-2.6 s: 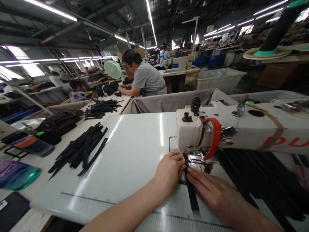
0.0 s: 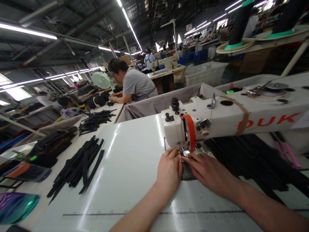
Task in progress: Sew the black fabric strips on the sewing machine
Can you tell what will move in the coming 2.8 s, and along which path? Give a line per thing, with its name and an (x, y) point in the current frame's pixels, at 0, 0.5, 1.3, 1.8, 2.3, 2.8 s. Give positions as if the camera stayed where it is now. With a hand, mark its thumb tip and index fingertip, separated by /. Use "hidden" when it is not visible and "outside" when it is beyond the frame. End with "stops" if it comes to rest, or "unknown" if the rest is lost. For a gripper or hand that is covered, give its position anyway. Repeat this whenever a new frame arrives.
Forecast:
black fabric strip: (180, 148) (170, 143) (189, 194) (189, 188) (191, 189) (185, 170)
left hand: (182, 158)/(186, 162) (172, 147)/(175, 149) (184, 171)/(186, 165) (183, 169)/(186, 164) (183, 167)/(187, 163) (181, 162)/(186, 161)
right hand: (191, 165)/(182, 159) (193, 166)/(184, 160) (195, 198)/(184, 177) (193, 187)/(184, 176) (194, 175)/(185, 173) (196, 182)/(191, 185)

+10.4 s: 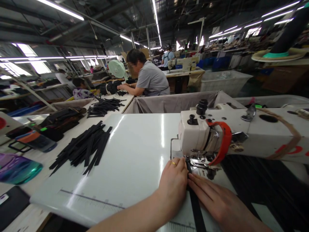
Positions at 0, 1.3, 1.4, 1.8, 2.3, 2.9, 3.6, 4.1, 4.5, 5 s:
black fabric strip: (195, 200) (196, 192) (195, 192) (191, 175) (189, 163) (189, 161) (191, 198) (194, 190) (193, 189) (193, 183)
left hand: (188, 173)/(189, 168) (190, 166)/(193, 175) (191, 165)/(194, 173) (187, 166)/(193, 172) (190, 168)/(195, 173) (187, 167)/(192, 172) (185, 173)/(187, 177) (187, 168)/(191, 170) (190, 168)/(192, 168) (188, 167)/(192, 172)
right hand: (208, 196)/(189, 183) (204, 184)/(188, 174) (204, 183)/(188, 173) (204, 194)/(194, 196) (202, 179)/(190, 174) (201, 181)/(191, 175) (196, 193)/(186, 180) (199, 184)/(190, 177) (200, 183)/(189, 175) (199, 181)/(189, 174)

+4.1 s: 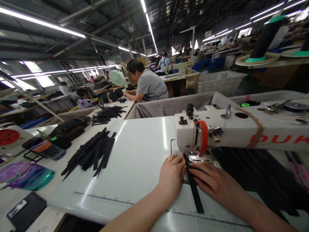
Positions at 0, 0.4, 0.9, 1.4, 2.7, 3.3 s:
black fabric strip: (193, 183) (192, 182) (191, 177) (187, 165) (187, 156) (186, 156)
left hand: (186, 164)/(189, 166) (189, 164)/(191, 164) (186, 163)/(191, 167) (186, 164)/(191, 166) (186, 166)/(188, 159) (186, 166)/(188, 161)
right hand: (197, 177)/(189, 172) (197, 176)/(188, 170) (197, 175)/(188, 169) (198, 178)/(192, 178) (198, 172)/(190, 164) (197, 171)/(189, 164)

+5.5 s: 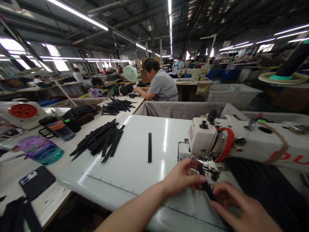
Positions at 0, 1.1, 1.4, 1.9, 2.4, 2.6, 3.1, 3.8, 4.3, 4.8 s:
black fabric strip: (207, 187) (196, 185) (197, 185) (197, 184) (196, 171) (195, 164) (195, 161) (195, 161) (190, 157) (185, 160)
left hand: (212, 184)/(207, 172) (194, 171)/(197, 172) (195, 171)/(198, 172) (195, 169)/(197, 174) (195, 168)/(197, 173) (195, 168)/(197, 172) (194, 169)/(198, 170) (195, 167)/(197, 172) (189, 157)/(194, 160) (184, 159)/(185, 162)
right hand: (210, 198)/(211, 199) (208, 191)/(194, 180) (208, 191)/(194, 181) (209, 188)/(194, 177) (207, 187)/(197, 183) (205, 181)/(196, 178) (204, 176)/(195, 167) (205, 176)/(195, 167) (205, 177)/(196, 168) (204, 179)/(195, 170)

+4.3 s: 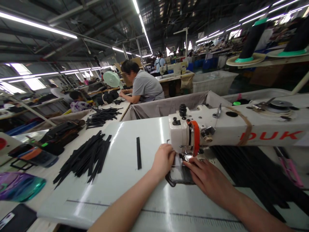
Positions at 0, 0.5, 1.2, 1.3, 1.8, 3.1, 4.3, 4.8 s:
black fabric strip: (178, 153) (173, 157) (190, 193) (191, 193) (191, 193) (183, 160) (130, 153) (123, 151)
left hand: (177, 153)/(181, 155) (173, 156)/(174, 159) (184, 170)/(187, 169) (184, 170)/(187, 169) (184, 170)/(187, 169) (183, 168)/(188, 169) (153, 163)/(154, 151) (195, 172)/(196, 176)
right hand: (193, 169)/(185, 162) (193, 171)/(184, 164) (191, 175)/(184, 169) (191, 175)/(184, 170) (190, 175)/(184, 172) (191, 172)/(184, 166) (227, 158)/(221, 164) (216, 172)/(217, 173)

